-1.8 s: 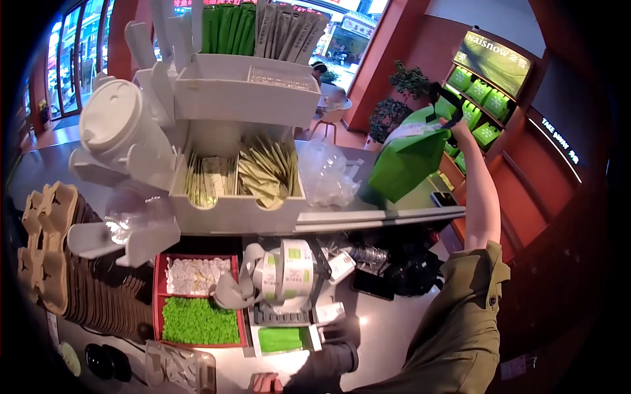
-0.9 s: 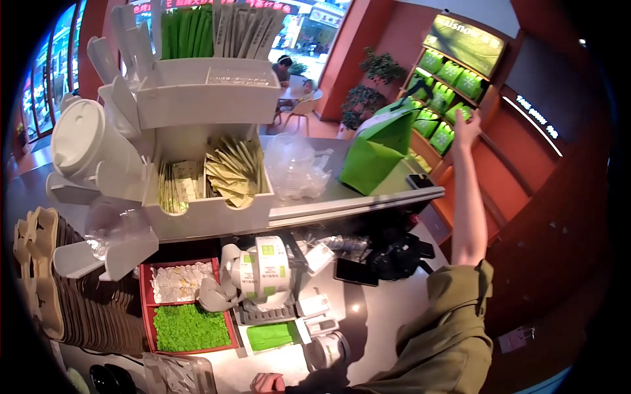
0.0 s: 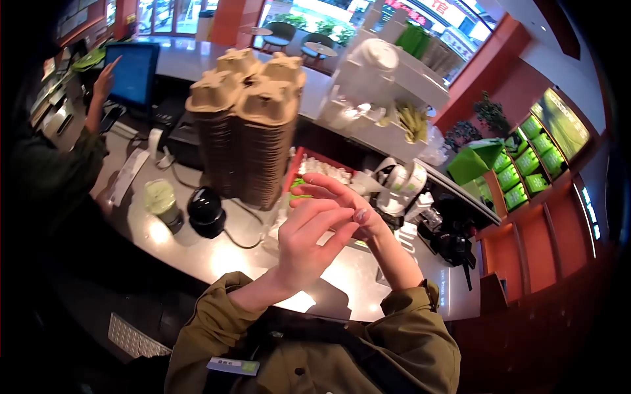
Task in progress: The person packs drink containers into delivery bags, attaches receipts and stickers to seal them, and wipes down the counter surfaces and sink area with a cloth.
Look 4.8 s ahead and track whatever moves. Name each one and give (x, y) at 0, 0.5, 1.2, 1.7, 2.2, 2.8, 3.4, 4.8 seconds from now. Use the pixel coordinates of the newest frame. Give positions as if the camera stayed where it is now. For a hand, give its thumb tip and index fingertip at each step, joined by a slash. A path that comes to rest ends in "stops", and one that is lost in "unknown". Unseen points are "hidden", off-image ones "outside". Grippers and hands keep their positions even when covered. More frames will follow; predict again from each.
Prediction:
left hand: (349, 223)/(349, 212) (230, 229)/(227, 225) (227, 232)/(229, 233) (214, 232)/(215, 228) (206, 225)/(206, 223) (230, 232)/(226, 224) (231, 224)/(230, 217) (238, 250)/(238, 235)
right hand: (371, 216)/(303, 174) (234, 226)/(219, 199) (236, 225)/(209, 233) (221, 223)/(200, 225) (214, 229)/(194, 228) (247, 240)/(237, 227) (284, 236)/(235, 215) (250, 250)/(252, 243)

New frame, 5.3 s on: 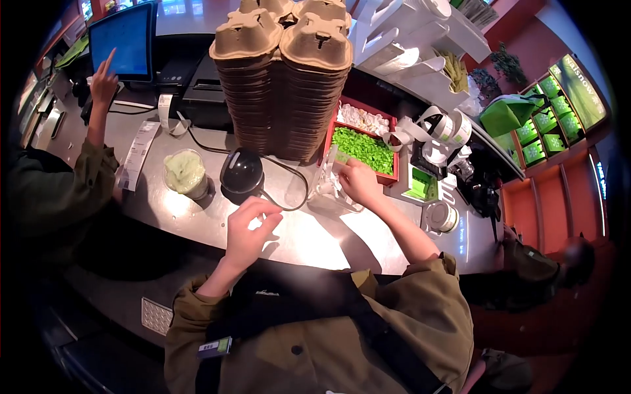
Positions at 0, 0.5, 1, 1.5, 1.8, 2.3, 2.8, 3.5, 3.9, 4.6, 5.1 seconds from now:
left hand: (278, 217)/(277, 210) (258, 231)/(259, 230) (270, 233)/(271, 231) (306, 217)/(306, 217) (313, 217)/(312, 217) (310, 222)/(309, 221) (310, 226)/(310, 224) (309, 196)/(309, 193) (304, 197)/(305, 197) (297, 194)/(300, 191) (340, 153)/(338, 151)
right hand: (342, 177)/(345, 177) (337, 180)/(339, 179) (343, 181)/(336, 182) (339, 180)/(337, 179) (340, 184)/(330, 175) (340, 181)/(331, 173) (341, 183)/(331, 169) (333, 184)/(335, 181) (328, 187)/(330, 189) (345, 183)/(339, 184) (354, 182)/(347, 179)

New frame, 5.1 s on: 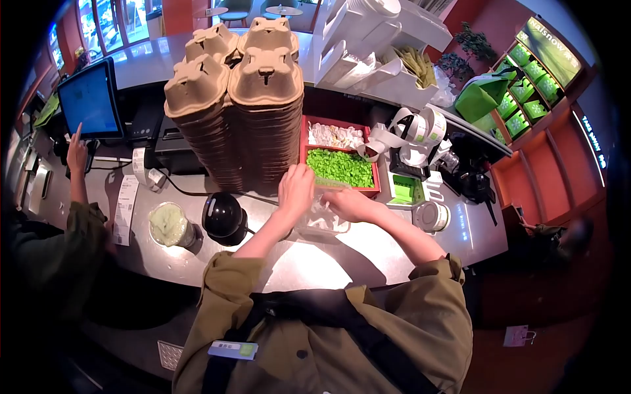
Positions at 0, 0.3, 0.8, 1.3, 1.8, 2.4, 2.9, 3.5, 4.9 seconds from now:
left hand: (313, 179)/(311, 178) (320, 196)/(316, 196) (319, 185)/(322, 177) (321, 194)/(317, 188) (317, 196)/(316, 193) (320, 201)/(321, 198) (323, 202)/(323, 198) (323, 202)/(324, 199) (316, 201)/(317, 199)
right hand: (332, 205)/(326, 204) (334, 210)/(320, 196) (344, 211)/(330, 199) (344, 210)/(328, 196) (345, 205)/(346, 199) (342, 202)/(347, 198) (334, 207)/(335, 206) (336, 205)/(338, 203) (347, 200)/(350, 200)

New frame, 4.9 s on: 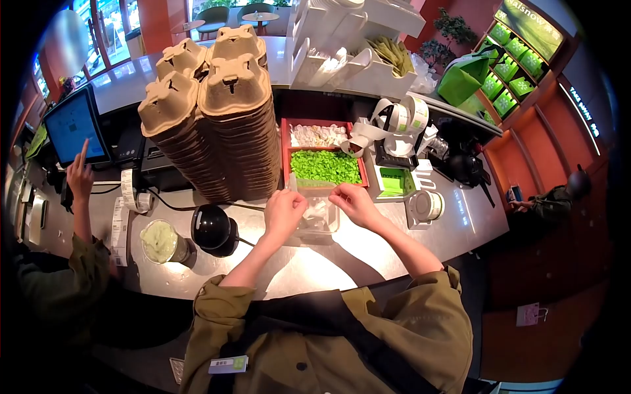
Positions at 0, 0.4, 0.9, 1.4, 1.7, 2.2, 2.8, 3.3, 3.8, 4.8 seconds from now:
black barcode scanner: (214, 230) (214, 230) (214, 230) (236, 263) (238, 273) (243, 271) (216, 276) (236, 271) (242, 229) (249, 216)
drink cup with green cream topping: (163, 242) (163, 242) (163, 242) (172, 223) stops
printed paper receipt: (119, 230) (119, 230) (119, 230) (119, 230) (119, 230) (122, 239) (146, 276) (179, 301) (279, 298) (273, 278)
left hand: (301, 203)/(302, 201) (310, 206)/(306, 208) (179, 281)/(173, 274) (191, 240)/(168, 229) (125, 251)/(118, 246) (127, 250)/(120, 254) (154, 282)/(153, 277) (194, 300)/(186, 294) (271, 312)/(266, 297) (283, 300)/(276, 289)
right hand: (332, 198)/(335, 198) (343, 191)/(340, 187) (211, 255)/(202, 209) (218, 270)/(218, 236) (217, 271)/(221, 251) (226, 266)/(230, 250) (199, 300)/(192, 264) (235, 298)/(214, 256) (242, 251)/(229, 201) (254, 239)/(245, 190)

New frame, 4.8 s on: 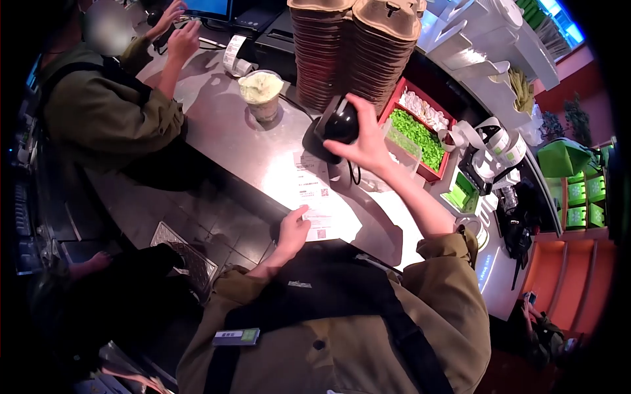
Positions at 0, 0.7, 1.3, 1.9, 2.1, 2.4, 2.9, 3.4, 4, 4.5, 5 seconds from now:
black barcode scanner: (334, 127) (326, 140) stops
drink cup with green cream topping: (261, 94) (261, 94) (258, 94) (268, 110) (270, 118) (268, 121) stops
printed paper receipt: (313, 197) (326, 208) (341, 196) stops
round white sealing paper: hidden hidden hidden hidden hidden hidden hidden (489, 167) (482, 174) (491, 171) (424, 167)
left hand: (307, 222)/(307, 209) (320, 221)/(322, 209) (273, 111)/(236, 96) (287, 125)/(259, 111) (290, 136)/(262, 121) (275, 148)/(252, 123) (294, 164)/(295, 153) (418, 195)/(422, 191) (466, 206)/(470, 204) (463, 177)/(470, 169) (412, 151)/(411, 142)
right hand: (331, 142)/(352, 96) (370, 139)/(380, 132) (522, 96)/(527, 99) (469, 67)/(465, 24) (466, 65)/(465, 24) (460, 56)/(463, 20) (476, 192)/(478, 185) (480, 183)/(485, 181) (495, 180)/(497, 185) (513, 159)/(504, 168) outside

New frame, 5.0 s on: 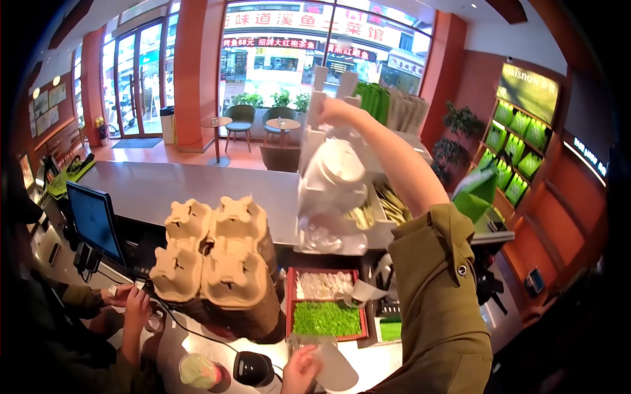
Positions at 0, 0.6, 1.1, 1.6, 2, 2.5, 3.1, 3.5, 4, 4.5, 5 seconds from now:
round white sealing paper: (333, 367) (318, 362) (329, 387) outside outside outside (195, 370) (186, 373) stops
clear plastic cup lid: hidden (312, 134) (366, 93) (332, 182) (290, 285) (248, 381) (192, 374) (186, 376) stops
left hand: (318, 359)/(313, 350) (312, 358)/(313, 352) (309, 388)/(310, 383) outside outside outside (183, 379)/(185, 380) (182, 380)/(183, 379) (181, 380)/(181, 372) (176, 377)/(170, 367) (175, 374)/(170, 362)
right hand: (314, 123)/(322, 120) (313, 140)/(323, 137) (381, 85)/(378, 88) outside/(298, 391) outside outside/(245, 359) (201, 393)/(178, 355) (201, 387)/(174, 359) (202, 387)/(171, 362) stops

